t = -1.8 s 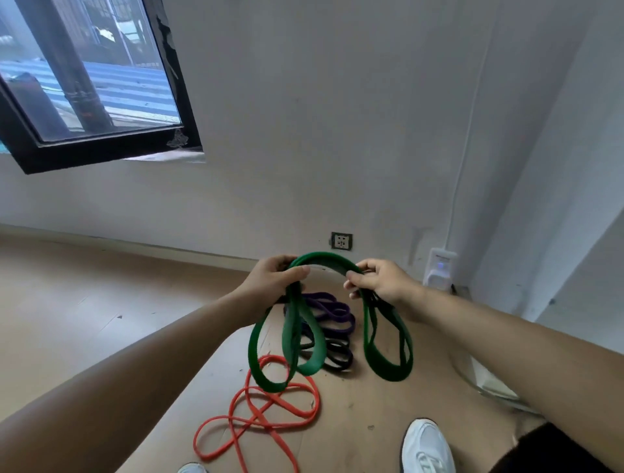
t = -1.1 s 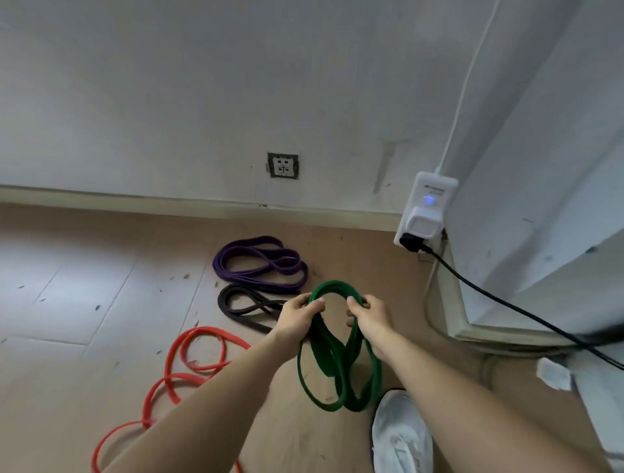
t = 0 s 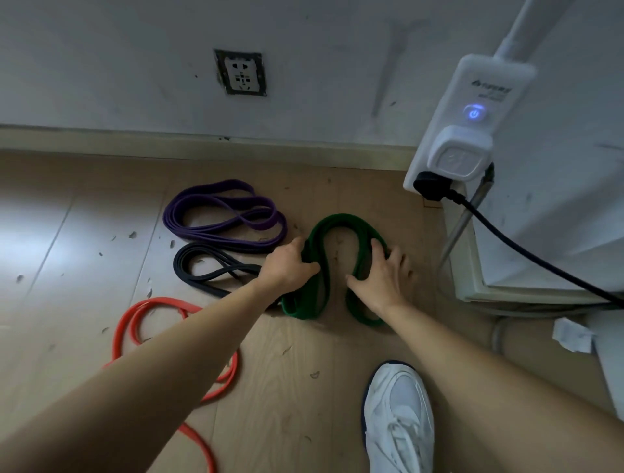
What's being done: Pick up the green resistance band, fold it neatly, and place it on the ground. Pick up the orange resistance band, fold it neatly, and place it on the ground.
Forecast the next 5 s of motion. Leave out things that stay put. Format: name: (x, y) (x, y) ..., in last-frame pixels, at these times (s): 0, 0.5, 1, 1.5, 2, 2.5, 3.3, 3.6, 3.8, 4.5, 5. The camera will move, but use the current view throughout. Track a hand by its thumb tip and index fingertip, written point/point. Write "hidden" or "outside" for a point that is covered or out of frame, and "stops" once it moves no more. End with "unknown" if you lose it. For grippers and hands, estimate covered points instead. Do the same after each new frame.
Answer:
orange resistance band: (166, 341) (166, 341) (166, 341) (166, 341) (166, 341) (166, 341) outside hidden hidden hidden hidden
left hand: (316, 264)/(303, 238) (312, 263)/(313, 241) (323, 265)/(321, 250) (320, 266)/(320, 250) (329, 271)/(324, 249) (202, 336)/(207, 325) (99, 403)/(96, 410) (28, 435)/(31, 428) outside unknown
right hand: (345, 274)/(374, 241) (353, 280)/(370, 242) (340, 275)/(350, 276) (331, 272)/(342, 281) (342, 262)/(348, 266) (274, 302)/(277, 296) (234, 429)/(232, 420) (113, 456)/(121, 397) outside unknown

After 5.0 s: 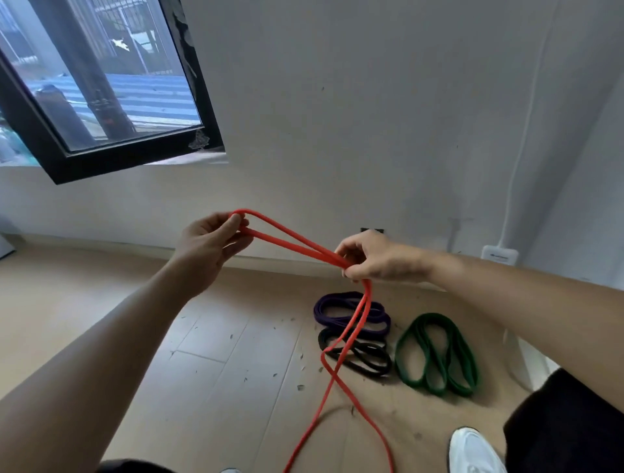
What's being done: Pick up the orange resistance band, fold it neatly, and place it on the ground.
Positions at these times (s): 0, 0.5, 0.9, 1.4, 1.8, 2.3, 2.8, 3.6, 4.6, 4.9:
orange resistance band: (349, 307) (353, 317) (347, 320) (349, 297) (337, 291) (334, 329) (315, 334) (298, 274) (289, 295) (290, 280)
left hand: (237, 221)/(246, 222) (297, 255)/(299, 239) (329, 257)/(329, 257) (256, 220)/(265, 218) (254, 275)/(261, 276) (312, 261)/(314, 263) (313, 252)/(318, 259) (263, 261)/(266, 264) (280, 213)/(286, 221) (262, 229)/(267, 232)
right hand: (343, 275)/(334, 267) (338, 253)/(330, 241) (335, 265)/(326, 249) (348, 277)/(340, 271) (339, 229)/(336, 237) (315, 251)/(310, 253) (323, 281)/(318, 278) (335, 206)/(330, 211) (313, 271)/(311, 274) (319, 215)/(313, 217)

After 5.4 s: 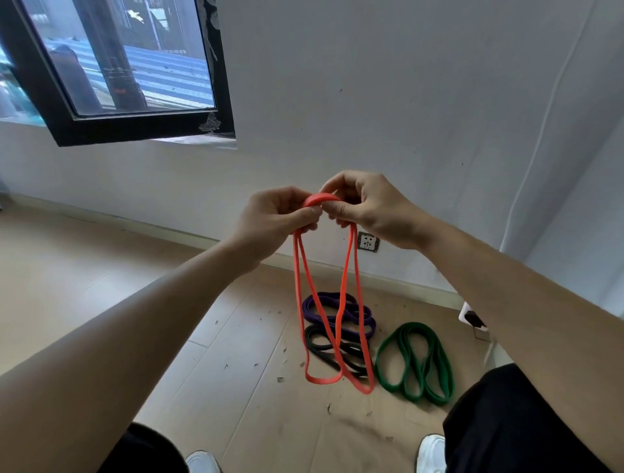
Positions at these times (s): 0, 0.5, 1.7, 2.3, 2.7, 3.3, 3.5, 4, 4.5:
orange resistance band: (330, 288) (313, 290) (349, 272) (356, 259) (326, 260) (324, 281) (324, 279) (337, 262) (353, 261)
left hand: (318, 210)/(320, 206) (310, 203)/(313, 204) (374, 245)/(378, 242) (358, 274)/(358, 274) (324, 244)/(328, 245) (333, 254)/(334, 257) (327, 250)/(326, 253) (335, 251)/(340, 247) (359, 245)/(370, 245)
right hand: (322, 208)/(321, 199) (330, 199)/(324, 199) (383, 166)/(369, 162) (425, 155)/(422, 156) (418, 241)/(414, 233) (332, 263)/(327, 253) (332, 254)/(330, 252) (343, 210)/(344, 216) (368, 187)/(362, 192)

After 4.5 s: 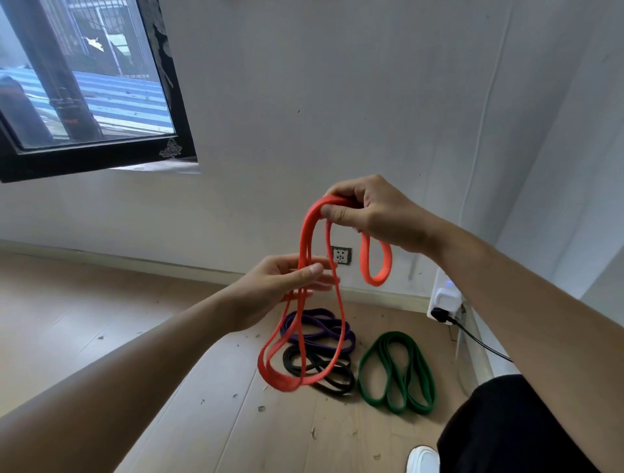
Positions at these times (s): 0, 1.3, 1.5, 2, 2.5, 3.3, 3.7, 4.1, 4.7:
orange resistance band: (314, 285) (305, 313) (316, 310) (320, 315) (306, 335) (329, 434) (315, 434) (302, 430) (311, 424)
left hand: (318, 268)/(331, 265) (297, 288)/(300, 281) (294, 291)/(292, 284) (304, 293)/(309, 287) (300, 297)/(299, 296) (308, 393)/(311, 398) (281, 409)/(280, 414) (270, 403)/(269, 410) (267, 400)/(261, 396)
right hand: (321, 210)/(316, 214) (315, 271)/(319, 283) (315, 275)/(318, 289) (315, 272)/(316, 277) (315, 300)/(314, 295) (342, 419)/(344, 417) (317, 414)/(317, 415) (308, 419)/(303, 399) (337, 410)/(332, 399)

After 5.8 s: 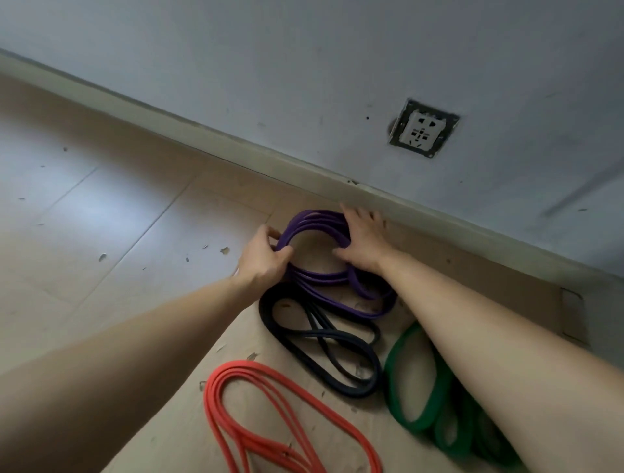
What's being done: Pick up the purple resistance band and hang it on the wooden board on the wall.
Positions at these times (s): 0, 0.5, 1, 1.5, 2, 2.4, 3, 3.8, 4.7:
purple resistance band: (331, 261) (343, 216) (517, 54) hidden hidden hidden hidden hidden hidden
left hand: (290, 248)/(283, 239) (344, 150)/(347, 118) unknown
right hand: (332, 250)/(343, 201) (385, 189)/(383, 162) unknown

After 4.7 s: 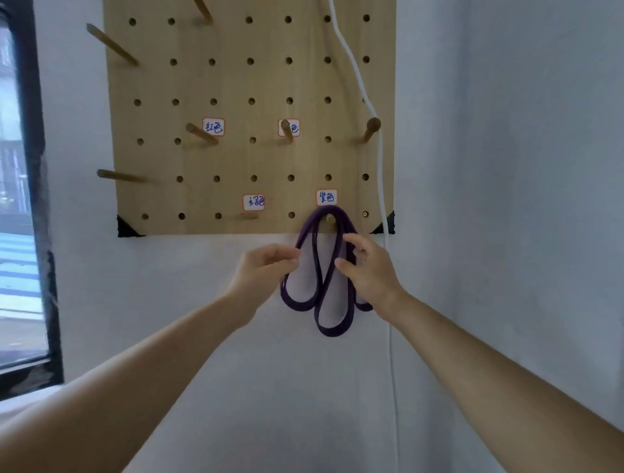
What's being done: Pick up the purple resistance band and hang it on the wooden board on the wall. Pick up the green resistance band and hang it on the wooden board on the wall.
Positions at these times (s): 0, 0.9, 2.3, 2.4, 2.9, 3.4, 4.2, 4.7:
green resistance band: outside outside outside outside outside outside (255, 337) (229, 249)
left hand: (294, 265)/(300, 258) outside outside outside outside outside (231, 329)/(224, 314) (206, 250)/(204, 237)
right hand: (337, 260)/(341, 235) outside outside outside outside outside (296, 341)/(296, 313) (269, 253)/(269, 230)

